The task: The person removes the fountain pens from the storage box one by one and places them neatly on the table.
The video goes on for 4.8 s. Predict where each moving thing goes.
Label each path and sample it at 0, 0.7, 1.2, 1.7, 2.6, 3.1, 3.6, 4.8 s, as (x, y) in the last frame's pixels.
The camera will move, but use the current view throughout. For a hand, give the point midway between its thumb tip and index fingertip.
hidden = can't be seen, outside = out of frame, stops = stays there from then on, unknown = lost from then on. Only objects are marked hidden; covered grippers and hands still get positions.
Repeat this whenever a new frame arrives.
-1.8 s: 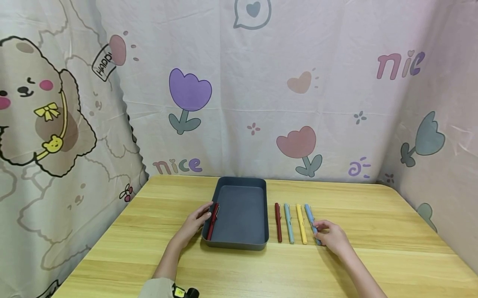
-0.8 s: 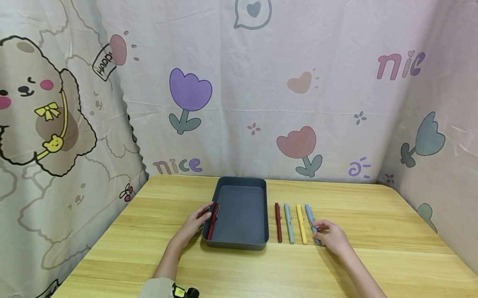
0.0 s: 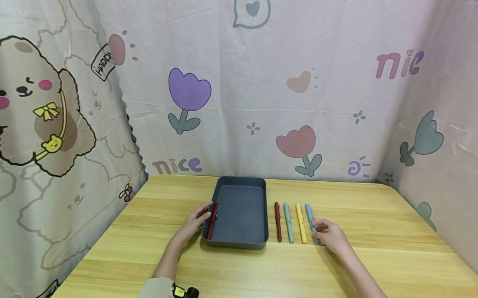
right hand: (310, 232) (311, 231) (304, 224) (275, 221) (222, 222) (206, 228) (205, 231) (207, 232)

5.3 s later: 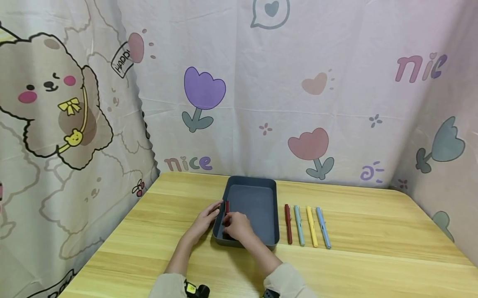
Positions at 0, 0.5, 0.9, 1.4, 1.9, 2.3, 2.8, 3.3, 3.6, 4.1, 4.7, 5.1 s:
dark red fountain pen: (227, 219) (229, 219) (237, 215) (249, 214) (267, 215) (284, 215) (296, 214) (307, 216) (315, 216) (325, 217) (333, 220) (338, 222)
right hand: (217, 230) (220, 226) (228, 222) (242, 221) (262, 222) (278, 221) (292, 222) (303, 223) (311, 223) (321, 224) (330, 227) (335, 229)

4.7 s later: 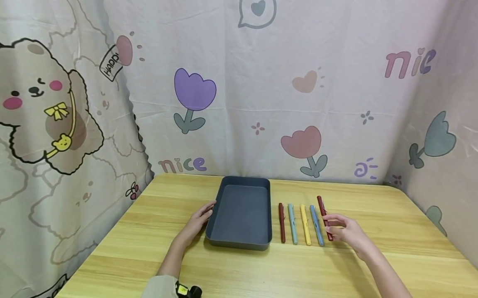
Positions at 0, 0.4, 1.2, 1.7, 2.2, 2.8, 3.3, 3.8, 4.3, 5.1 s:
right hand: (322, 225) (327, 227) (328, 232) (328, 232) (328, 232) (327, 233) stops

